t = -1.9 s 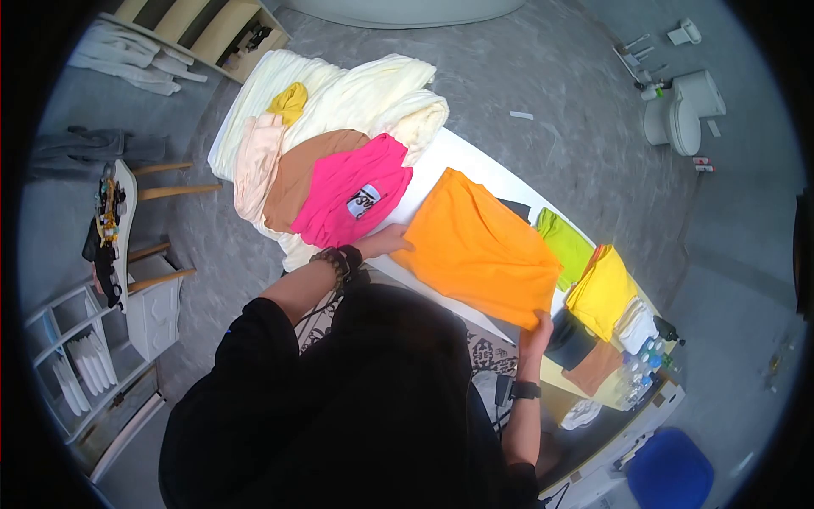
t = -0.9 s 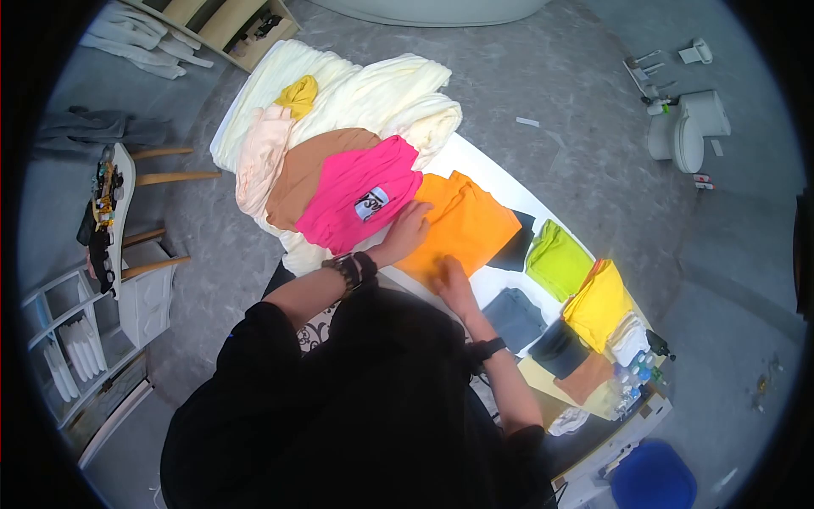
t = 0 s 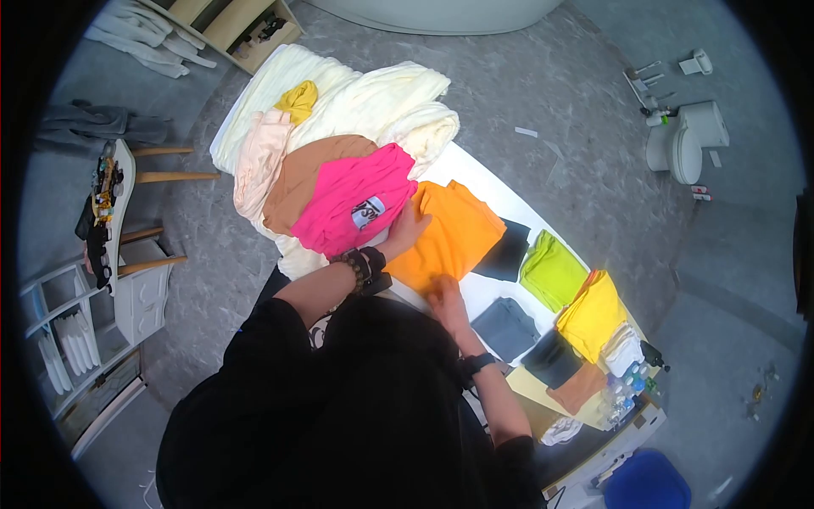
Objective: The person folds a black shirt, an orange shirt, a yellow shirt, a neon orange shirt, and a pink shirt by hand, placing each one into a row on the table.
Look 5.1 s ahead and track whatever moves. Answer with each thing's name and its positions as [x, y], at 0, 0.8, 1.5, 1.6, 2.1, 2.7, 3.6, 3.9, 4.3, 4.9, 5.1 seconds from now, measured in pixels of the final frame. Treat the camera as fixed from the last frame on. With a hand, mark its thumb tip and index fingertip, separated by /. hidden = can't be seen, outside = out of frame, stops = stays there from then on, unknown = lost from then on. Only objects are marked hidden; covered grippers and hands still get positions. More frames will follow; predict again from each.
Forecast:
orange shirt: [448, 234] [450, 237] [441, 244] [442, 241] [436, 240] [449, 239] [479, 245] [481, 276] [470, 294] [429, 279] [434, 273]
black folded shirt: [505, 252] [505, 252] [505, 252] [505, 252] [505, 252] [505, 252] [505, 252] [505, 252] [505, 252] [483, 232] [500, 216]
left hand: [428, 217]/[413, 201] [438, 196]/[425, 190] [449, 243]/[448, 226] [439, 256]/[440, 232] [411, 248]/[410, 233] [409, 265]/[392, 242] [417, 227]/[424, 234] [436, 238]/[447, 245] [439, 268]/[450, 253] [396, 263]/[403, 255] [400, 255]/[406, 246]
right hand: [433, 296]/[437, 281] [446, 293]/[448, 284] [467, 241]/[470, 227] [478, 232]/[481, 224] [477, 199]/[476, 184] [463, 241]/[474, 223] [463, 277]/[465, 254] [525, 296]/[530, 279] [508, 318]/[511, 302] [471, 256]/[480, 236] [483, 231]/[500, 214]

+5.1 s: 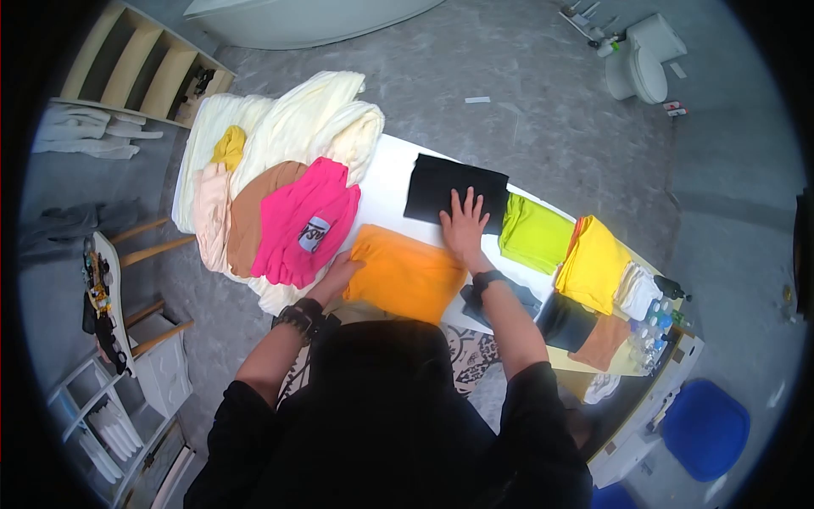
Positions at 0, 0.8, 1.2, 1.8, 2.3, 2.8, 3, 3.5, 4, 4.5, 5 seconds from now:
orange shirt: [403, 272] [407, 275] [409, 275] [419, 268] [425, 266] [439, 266] stops
pink printed shirt: [305, 223] [305, 223] [305, 223] [305, 223] [305, 223] [305, 223] [305, 223] [305, 223] [313, 220] [291, 233] [291, 233]
left hand: [365, 263]/[370, 253] [382, 257]/[387, 247] [382, 256]/[382, 249] [400, 231]/[398, 227] [404, 229]/[408, 220] [420, 285]/[442, 255] [418, 284]/[443, 254] [429, 286]/[450, 257] [307, 216]/[303, 201] [223, 225]/[208, 202] [220, 229]/[212, 205]
right hand: [442, 214]/[455, 191] [441, 291]/[446, 271] [446, 298]/[450, 285] [475, 269]/[480, 265] [487, 264]/[492, 255] [470, 281]/[472, 256] [482, 301]/[505, 282] [499, 307]/[523, 288] [475, 299]/[499, 285] [366, 293]/[384, 269] [308, 259]/[326, 245]

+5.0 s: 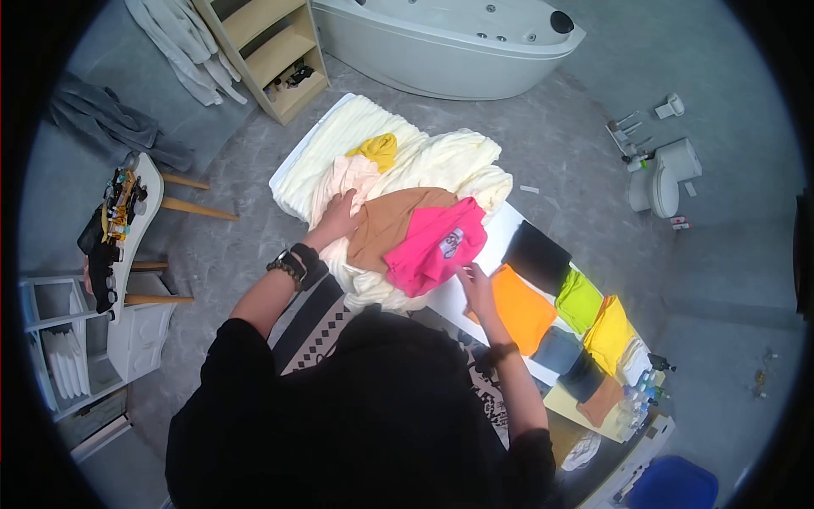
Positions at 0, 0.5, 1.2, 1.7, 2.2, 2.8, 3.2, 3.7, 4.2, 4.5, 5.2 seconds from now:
pink printed shirt: [436, 246] [450, 250] [554, 260] [567, 288] [510, 270] [415, 205] [428, 221] stops
left hand: [356, 216]/[354, 191] [415, 241]/[411, 205] [529, 210]/[519, 206] [550, 312]/[565, 272] [534, 215]/[538, 213] [363, 152]/[359, 136] [469, 291]/[471, 279] [502, 303]/[497, 300] [508, 309]/[510, 295] [481, 283]/[480, 265] [594, 337]/[594, 324]
right hand: [458, 270]/[464, 265] [490, 250]/[485, 250] [620, 309]/[616, 308] [623, 292]/[613, 278] [580, 314]/[582, 295] [523, 346]/[522, 339] [521, 348]/[526, 350] [534, 334]/[529, 336] [551, 347]/[554, 333] [564, 354]/[568, 345] [605, 367]/[609, 358]

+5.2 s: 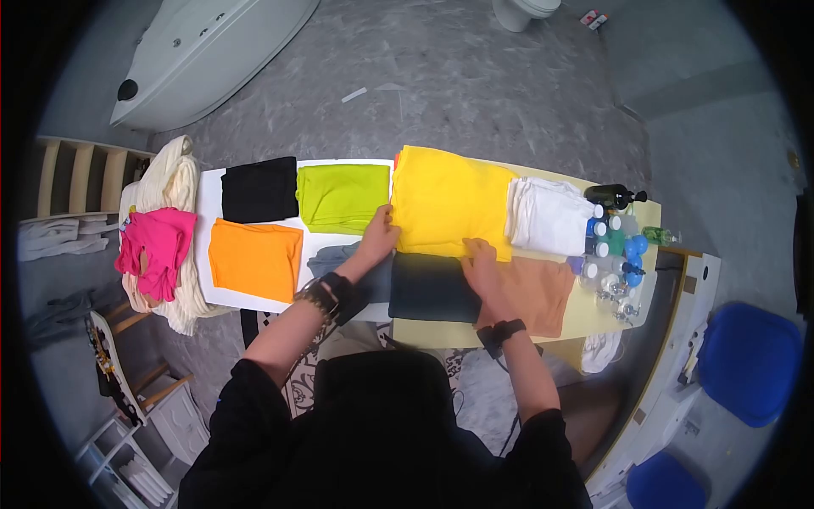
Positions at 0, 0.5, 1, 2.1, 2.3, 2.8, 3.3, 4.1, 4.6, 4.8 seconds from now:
yellow shirt: [452, 204] [455, 202] [451, 200] [457, 200] [461, 201] [462, 202] [450, 202] [458, 198] [303, 243] [238, 272]
left hand: [396, 228]/[389, 209] [416, 213]/[398, 198] [426, 211]/[404, 190] [430, 218]/[419, 198] [435, 217]/[426, 198] [437, 217]/[429, 191] [425, 196]/[405, 181] [462, 193]/[469, 179] [217, 234]/[238, 203] [189, 245]/[199, 219]

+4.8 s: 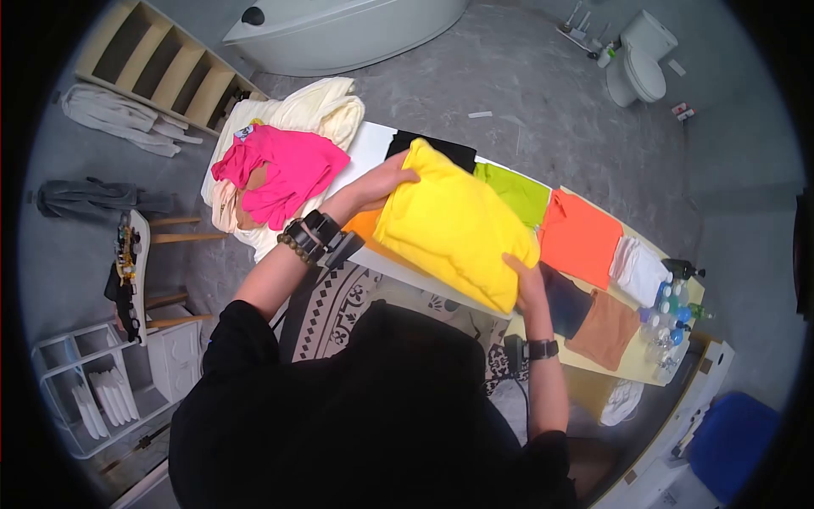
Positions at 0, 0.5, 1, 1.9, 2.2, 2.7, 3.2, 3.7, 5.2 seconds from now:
yellow shirt: [455, 225] [383, 224] [397, 229] [385, 223] [367, 215] [362, 222] [350, 224] [345, 219] [393, 228]
left hand: [420, 178]/[433, 160] [346, 205]/[358, 187] [358, 225]/[361, 218] [349, 237]/[364, 216] [356, 242]/[373, 230] [358, 236]/[367, 227] [351, 243]/[359, 235] [341, 239]/[351, 216] [364, 223]/[368, 212]
right hand: [505, 255]/[505, 238] [426, 255]/[430, 242] [434, 261]/[437, 255] [426, 256]/[433, 234] [357, 258]/[365, 224] [377, 226]/[377, 212] [366, 198]/[369, 191] [359, 206]/[359, 174] [431, 246]/[442, 233]

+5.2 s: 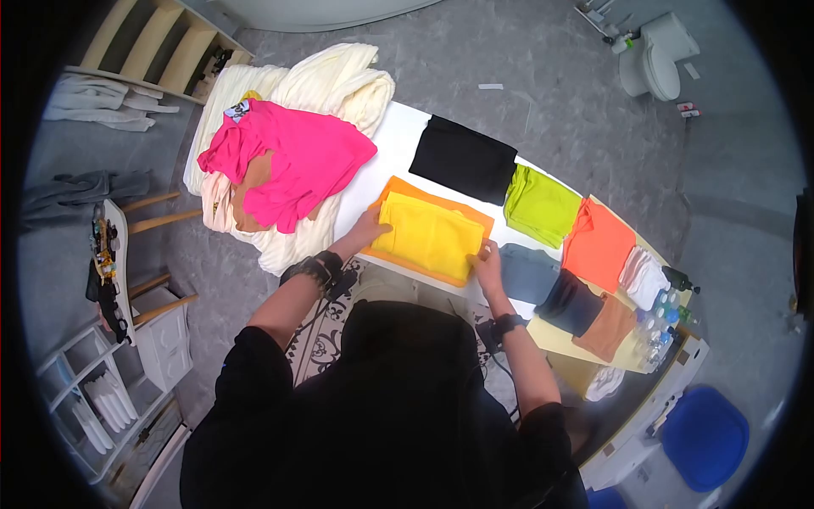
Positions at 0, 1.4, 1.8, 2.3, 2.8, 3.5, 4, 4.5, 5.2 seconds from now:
neon orange shirt: [598, 244] [598, 244] [599, 242] [604, 272] [589, 302] [582, 293] [580, 308] [607, 258] [615, 240]
left hand: [395, 228]/[396, 212] [438, 281]/[428, 258] [523, 285]/[528, 277] [592, 256]/[595, 262] [577, 290]/[580, 281] [583, 303]/[592, 289] [597, 308]/[602, 296] [611, 240]/[620, 228] [596, 261]/[608, 245]
right hand: [468, 255]/[478, 240] [601, 274]/[604, 278] [613, 269]/[609, 268] [629, 297]/[628, 294] [601, 330]/[598, 320] [570, 326]/[582, 302] [613, 307]/[609, 291] [612, 291]/[612, 287] [605, 274]/[616, 255]

